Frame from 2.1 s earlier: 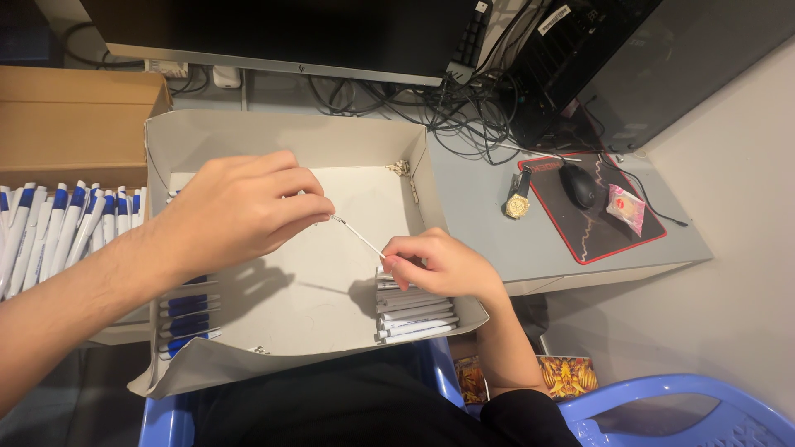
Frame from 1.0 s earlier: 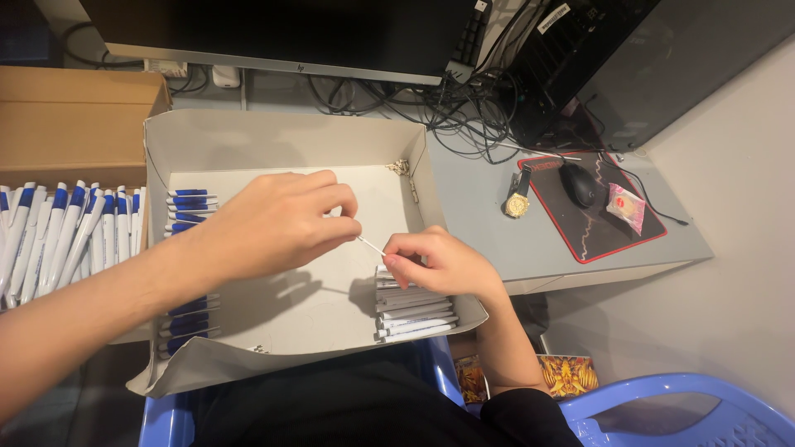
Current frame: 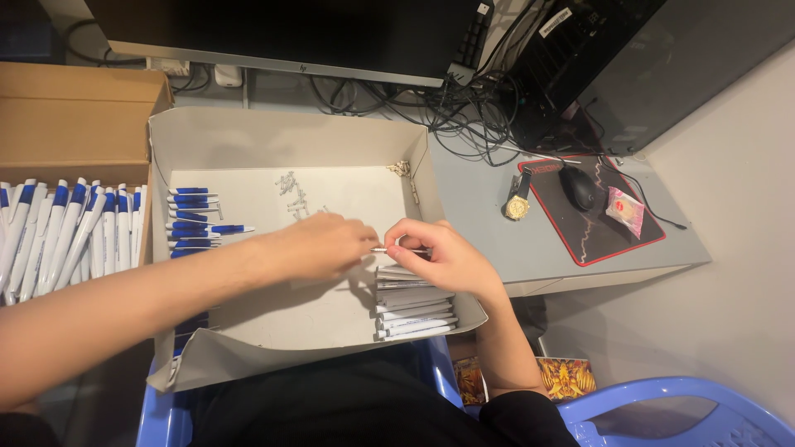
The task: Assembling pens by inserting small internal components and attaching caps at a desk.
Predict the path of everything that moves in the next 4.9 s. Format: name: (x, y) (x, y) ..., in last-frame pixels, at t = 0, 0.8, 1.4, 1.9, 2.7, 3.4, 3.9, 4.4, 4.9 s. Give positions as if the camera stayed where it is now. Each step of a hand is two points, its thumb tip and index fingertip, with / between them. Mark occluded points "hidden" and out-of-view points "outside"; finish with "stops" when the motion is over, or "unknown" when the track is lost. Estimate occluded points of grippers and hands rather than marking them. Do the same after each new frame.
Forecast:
thin white ink refill: (405, 251) (404, 254) (404, 254) (404, 254) (405, 251) (405, 245) (402, 246) (400, 248) (372, 241)
left hand: (357, 263)/(360, 258) (363, 274)/(364, 271) (369, 274)/(363, 265) (371, 273)/(365, 264) (380, 246)/(379, 235) (359, 243)/(364, 245) (357, 253)/(360, 256) (360, 260)/(358, 263) (341, 257)/(342, 259)
right hand: (394, 250)/(386, 256) (390, 253)/(382, 258) (392, 253)/(384, 259) (391, 253)/(383, 258) (394, 250)/(385, 255) (396, 245)/(385, 247) (391, 248)/(381, 251) (389, 254)/(376, 244) (370, 246)/(357, 234)

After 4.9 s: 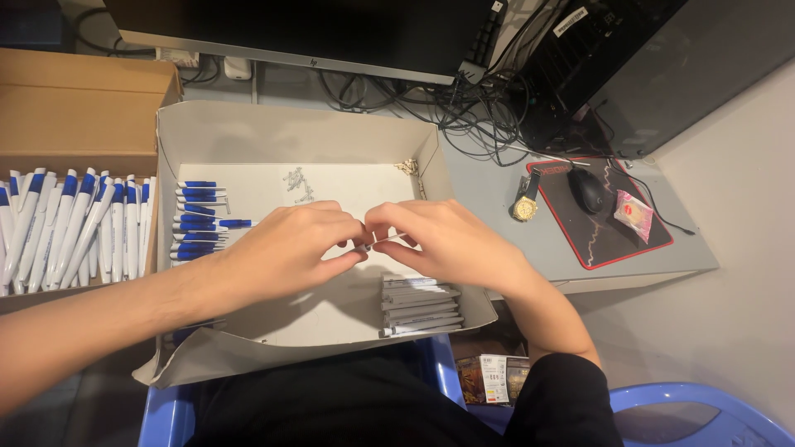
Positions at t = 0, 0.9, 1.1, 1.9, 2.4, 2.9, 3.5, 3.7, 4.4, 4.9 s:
white pen barrel: (360, 248) (340, 251) (335, 255) stops
left hand: (352, 255)/(352, 256) (335, 256)/(344, 250) (336, 255)/(341, 253) (326, 256)/(330, 263) (329, 254)/(334, 254) (323, 254)/(331, 235) (325, 254)/(323, 239) (325, 254)/(324, 238) (264, 178)/(261, 176) (234, 215)/(238, 208)
right hand: (382, 244)/(369, 232) (407, 164)/(414, 171) (424, 174)/(425, 180) (426, 182)/(420, 180) (391, 200)/(381, 197) (362, 235)/(352, 238) (346, 240)/(346, 245) (344, 242)/(344, 246) (347, 255)/(333, 243) (349, 253)/(341, 252)

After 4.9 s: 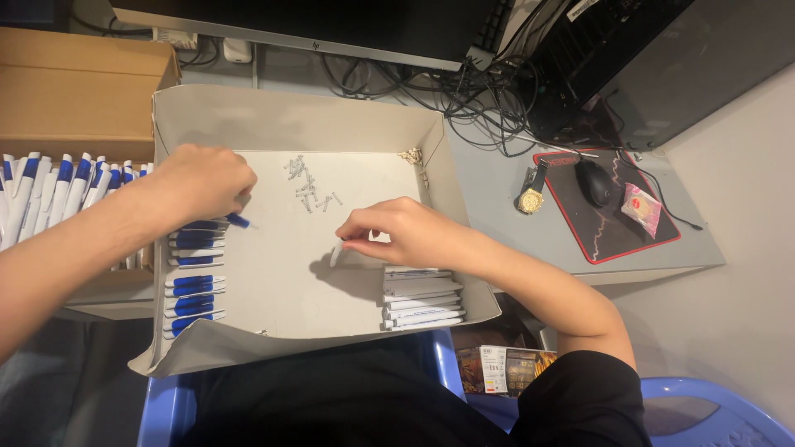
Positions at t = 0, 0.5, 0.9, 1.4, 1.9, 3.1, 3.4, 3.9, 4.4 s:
white pen barrel: (337, 252) (339, 252) (343, 259) (346, 231) (356, 226) (357, 230) (356, 231) (362, 233) (363, 235)
blue and white pen cap with clip: (237, 221) (244, 227) (251, 231) (292, 210) (307, 213) (318, 228) stops
left hand: (233, 203)/(236, 196) (234, 223)/(239, 218) (242, 227)/(246, 224) (284, 211)/(291, 197) (295, 214)/(301, 208) (313, 230)/(320, 229) (314, 231)/(323, 230) (317, 237)/(329, 236) (324, 241)/(335, 239)
right hand: (350, 244)/(341, 243) (350, 251)/(341, 246) (348, 265)/(336, 260) (344, 245)/(352, 248) (348, 229)/(349, 234) (345, 234)/(343, 239) (344, 235)/(342, 238) (343, 238)/(344, 240) (345, 242)/(342, 243)

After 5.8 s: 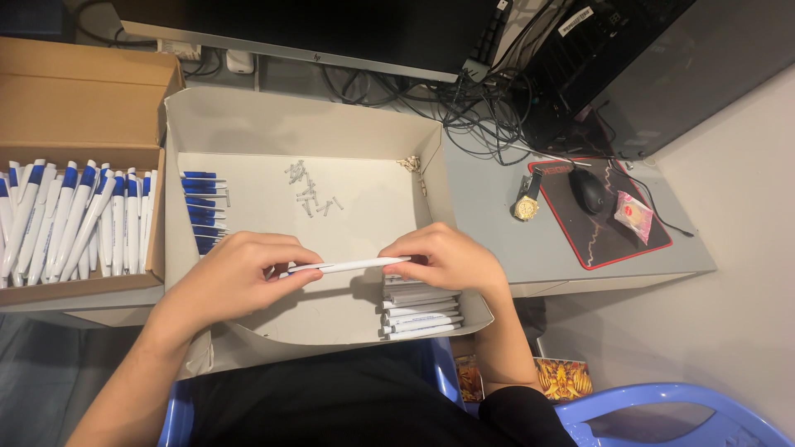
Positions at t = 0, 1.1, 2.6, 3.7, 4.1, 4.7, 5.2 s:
right hand: (385, 269)/(377, 269) (384, 267)/(396, 283) (385, 266)/(379, 269) (390, 268)/(385, 263) (387, 266)/(384, 269) (386, 259)/(402, 279) (386, 264)/(385, 266)

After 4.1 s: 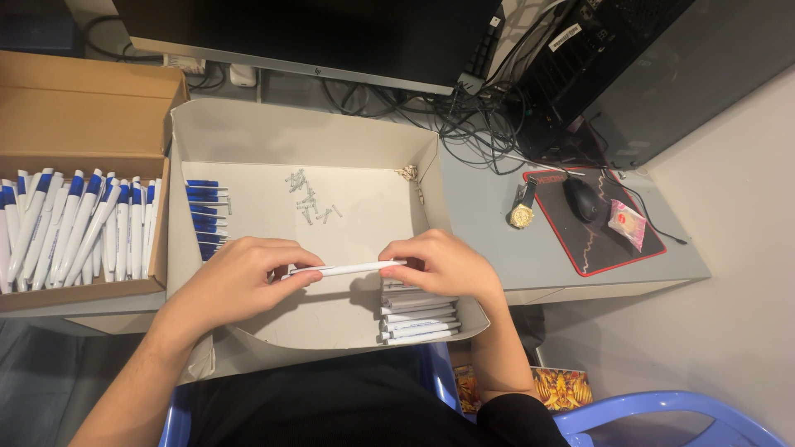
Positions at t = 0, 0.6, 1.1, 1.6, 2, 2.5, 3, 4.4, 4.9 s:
right hand: (385, 271)/(382, 274) (383, 264)/(399, 284) (384, 269)/(382, 271) (389, 273)/(384, 262) (387, 268)/(382, 266) (388, 262)/(386, 273) (384, 274)/(382, 273) (384, 270)/(388, 275) (387, 269)/(379, 269)

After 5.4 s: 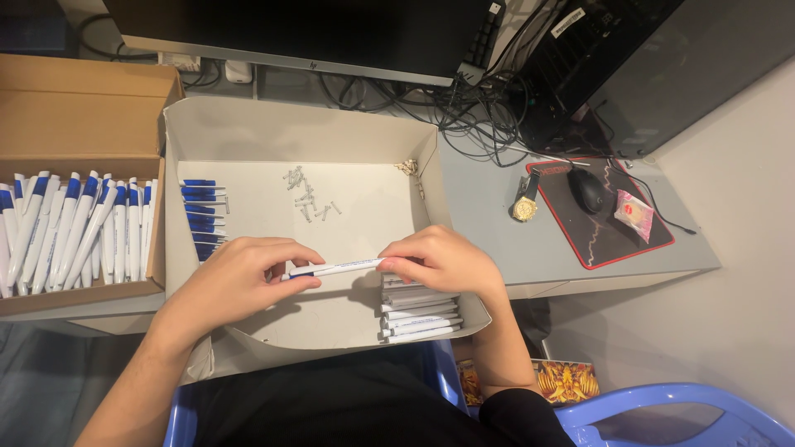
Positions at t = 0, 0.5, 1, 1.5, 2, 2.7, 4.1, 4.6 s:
white pen barrel: (354, 266) (356, 259) (354, 263) (353, 267) (354, 260) (353, 266) (348, 253) (269, 223)
blue and white pen cap with clip: (302, 272) (301, 264) (300, 270) (300, 273) (297, 264) (300, 272) (288, 238) (201, 201)
left hand: (309, 284)/(320, 266) (309, 272)/(324, 267) (309, 278)/(321, 264) (310, 283)/(320, 263) (310, 269)/(325, 265) (307, 281)/(319, 264) (300, 248)/(314, 228) (224, 217)/(223, 196)
right hand: (382, 260)/(391, 278) (383, 267)/(380, 267) (382, 264)/(386, 277) (379, 260)/(406, 284) (384, 264)/(386, 271) (382, 260)/(400, 282) (388, 265)/(368, 271) (387, 268)/(375, 272)

